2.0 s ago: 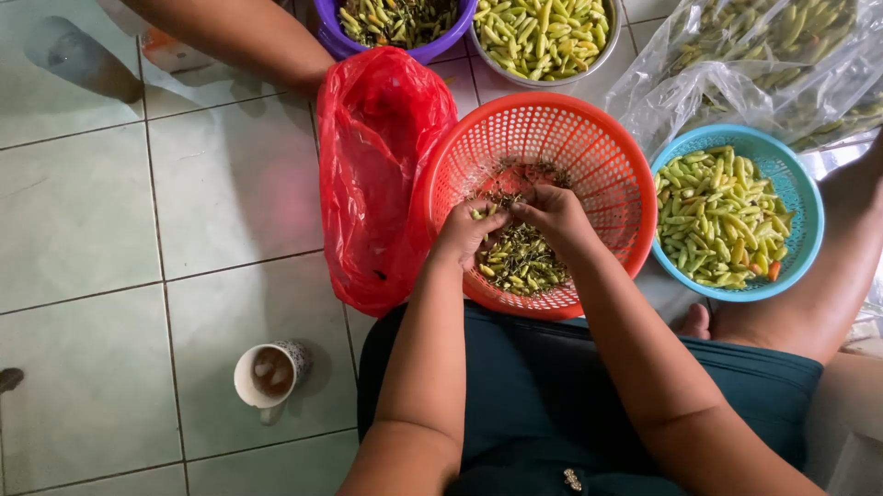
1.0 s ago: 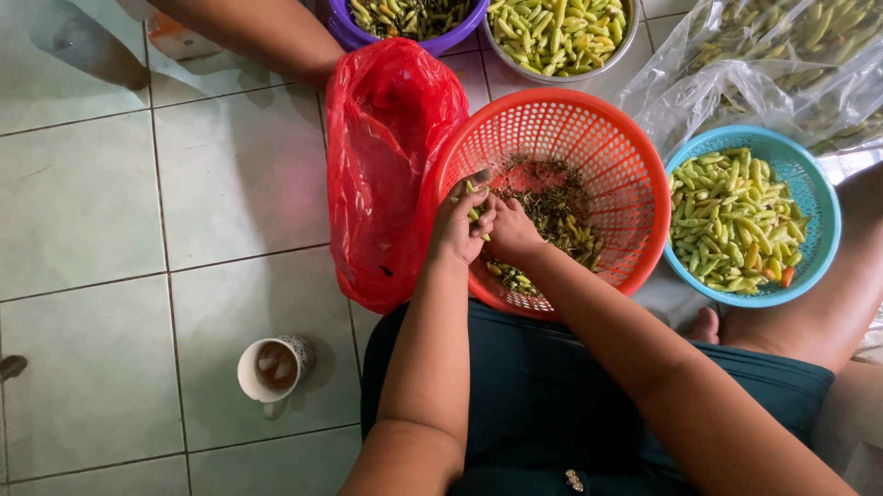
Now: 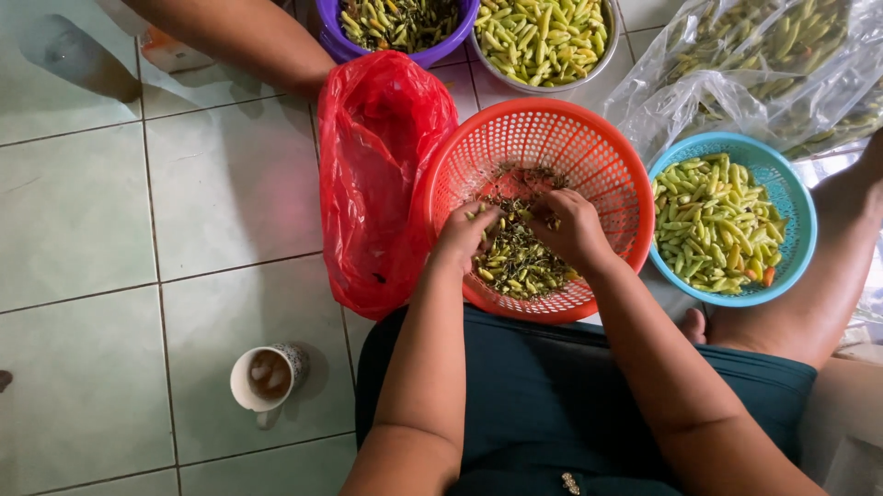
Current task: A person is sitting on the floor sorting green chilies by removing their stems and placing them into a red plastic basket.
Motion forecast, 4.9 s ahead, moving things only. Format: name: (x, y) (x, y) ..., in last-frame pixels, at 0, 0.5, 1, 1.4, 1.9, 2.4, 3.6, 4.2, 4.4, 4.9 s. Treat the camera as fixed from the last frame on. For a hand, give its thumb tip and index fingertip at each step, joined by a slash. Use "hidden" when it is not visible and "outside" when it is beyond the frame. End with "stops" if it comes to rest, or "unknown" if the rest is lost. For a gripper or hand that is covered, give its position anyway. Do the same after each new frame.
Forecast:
handful of green chilies: (479, 212) (497, 233) hidden hidden hidden hidden hidden hidden hidden hidden
handful of green chilies: hidden hidden hidden hidden hidden hidden (507, 228) (492, 214) (479, 202) (495, 213)
left hand: (495, 206)/(494, 211) (509, 208)/(511, 215) (699, 124)/(700, 154) (473, 156)/(497, 156) (464, 184)/(468, 182) (467, 184)/(467, 186) (505, 232)/(505, 223) (498, 217)/(498, 213) (475, 198)/(475, 194) (476, 195)/(480, 204)
right hand: (530, 225)/(533, 210) (623, 200)/(625, 193) (791, 208)/(785, 205) (693, 195)/(700, 193) (496, 260)/(497, 253) (509, 268)/(502, 258) (516, 226)/(517, 231) (529, 224)/(535, 225) (530, 226)/(530, 193) (524, 247)/(517, 232)

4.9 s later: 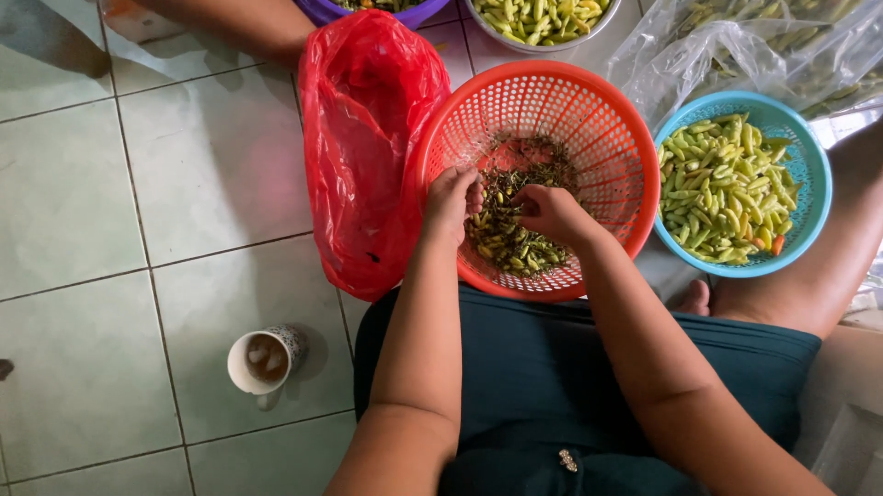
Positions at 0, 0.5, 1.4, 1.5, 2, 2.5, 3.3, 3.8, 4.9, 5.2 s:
handful of green chilies: (494, 188) (509, 199) (505, 196) (499, 182) (463, 196) (478, 188) (464, 197) (471, 191) (467, 199) (474, 191)
left hand: (474, 170)/(478, 179) (517, 210)/(509, 198) (506, 201)/(501, 205) (499, 189)/(501, 191) (470, 163)/(478, 179) (501, 186)/(497, 187) (470, 174)/(475, 173) (500, 188)/(493, 187) (467, 177)/(471, 178) (503, 185)/(497, 190)
right hand: (524, 222)/(516, 207) (514, 201)/(520, 190) (547, 153)/(557, 160) (543, 165)/(555, 132) (473, 217)/(493, 214) (510, 183)/(517, 182) (475, 229)/(486, 230) (511, 201)/(512, 195) (507, 198)/(511, 191) (510, 184)/(523, 191)

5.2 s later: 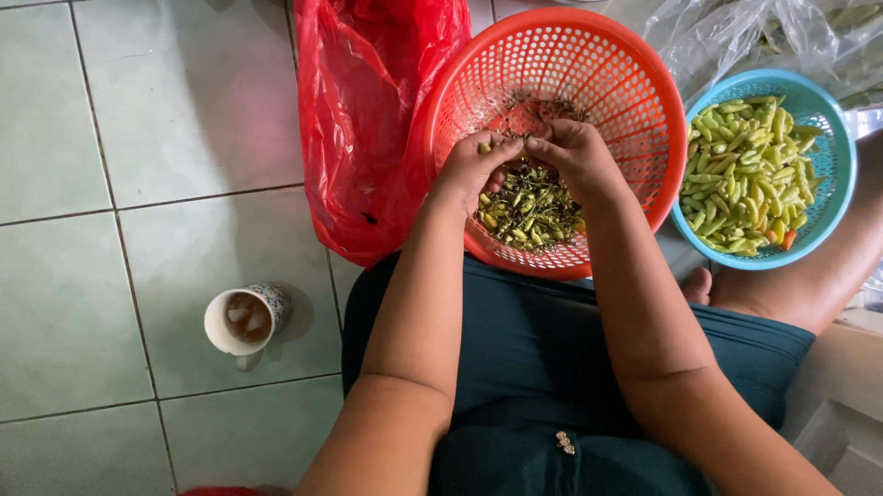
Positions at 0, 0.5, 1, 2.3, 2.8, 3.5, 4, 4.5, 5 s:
handful of green chilies: (484, 147) (483, 144) (475, 154) (489, 148) (487, 155) (489, 159) (503, 162) (493, 154) hidden
left hand: (518, 143)/(509, 149) (515, 149)/(506, 143) (487, 128)/(492, 122) (522, 151)/(514, 148) (502, 134)/(511, 128) (495, 129)/(491, 139) (536, 176)/(528, 168) (513, 164)/(513, 159) (500, 149)/(503, 148)
right hand: (526, 144)/(538, 153) (515, 138)/(538, 155) (479, 193)/(491, 193) (532, 153)/(537, 158) (535, 186)/(530, 185) (523, 184)/(528, 182) (542, 169)/(548, 171) (557, 129)/(566, 132) (512, 179)/(514, 176)

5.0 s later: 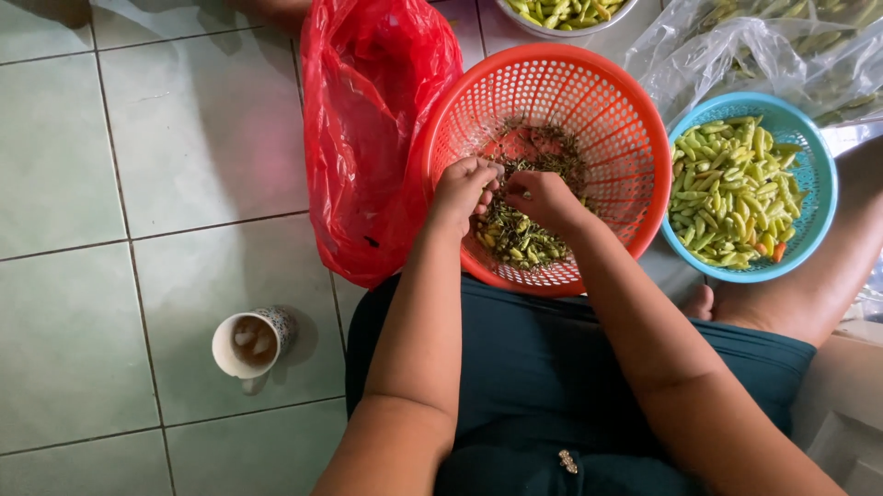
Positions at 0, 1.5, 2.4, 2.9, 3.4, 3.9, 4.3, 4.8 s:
handful of green chilies: hidden (484, 174) (491, 190) (493, 195) (489, 188) (487, 190) (498, 184) (489, 177)
left hand: (495, 172)/(498, 170) (512, 177)/(509, 175) (503, 157)/(507, 173) (507, 170)/(507, 177) (501, 159)/(499, 170) (500, 161)/(499, 171) (528, 183)/(521, 184) (523, 181)/(515, 176)
right hand: (507, 199)/(510, 196) (522, 168)/(523, 173) (530, 237)/(524, 225) (544, 221)/(549, 216) (516, 217)/(509, 212) (521, 217)/(519, 201) (529, 199)/(532, 179) (533, 183)/(536, 185)

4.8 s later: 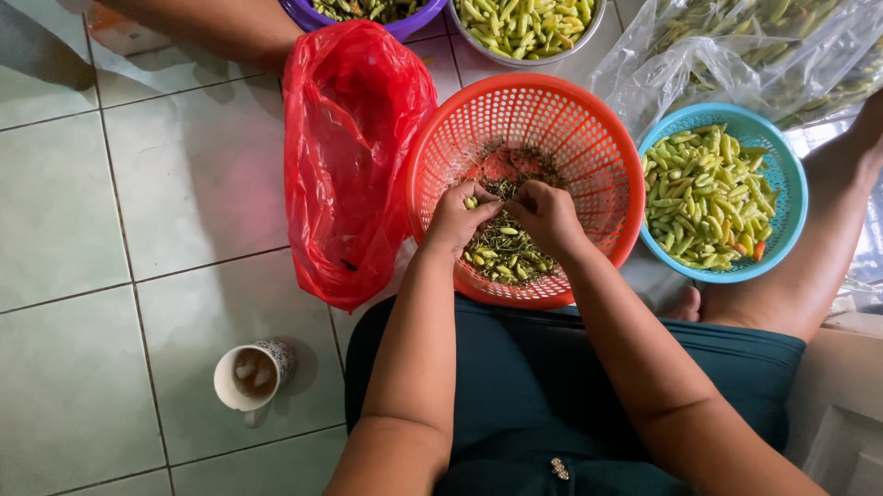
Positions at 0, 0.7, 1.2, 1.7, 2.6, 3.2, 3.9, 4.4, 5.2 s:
handful of green chilies: (470, 203) (468, 212) (468, 204) (444, 195) (457, 197) (455, 185) (455, 199) (468, 196) (469, 205)
left hand: (502, 205)/(495, 200) (479, 187)/(477, 187) (501, 200)/(494, 201) (440, 168)/(449, 174) (464, 174)/(461, 181) (475, 174)/(470, 180) (459, 176)/(458, 172) (495, 192)/(490, 189) (478, 178)/(474, 186)
right hand: (512, 205)/(515, 207) (501, 224)/(503, 226) (500, 186)/(505, 189) (472, 199)/(482, 199) (486, 188)/(485, 178) (483, 177)/(489, 178) (474, 202)/(477, 204) (496, 184)/(502, 183) (490, 248)/(496, 243)

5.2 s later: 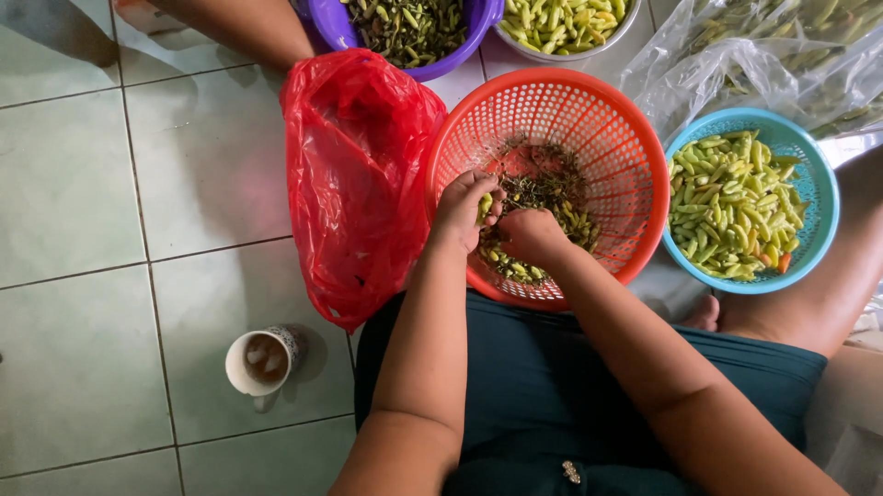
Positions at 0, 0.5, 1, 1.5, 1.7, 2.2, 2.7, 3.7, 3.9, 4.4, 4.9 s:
handful of green chilies: (484, 205) (487, 199) (490, 199) (486, 202) (492, 199) (502, 203) (501, 200) (489, 206) (496, 197) (500, 195) (490, 188)
left hand: (495, 178)/(490, 185) (514, 197)/(508, 197) (501, 176)/(506, 164) (497, 176)/(497, 178) (517, 196)/(514, 197) (532, 212)/(525, 204) (527, 209)/(521, 204) (498, 183)/(500, 184) (513, 193)/(511, 197) (521, 202)/(516, 195) (509, 190)/(505, 190)
right hand: (503, 246)/(510, 242) (525, 196)/(528, 195) (505, 254)/(508, 240) (525, 214)/(525, 200) (531, 200)/(536, 189) (533, 192)/(539, 199) (528, 187)/(539, 202) (512, 231)/(512, 221) (526, 212)/(528, 200) (530, 204)/(534, 207) (517, 186)/(527, 195)

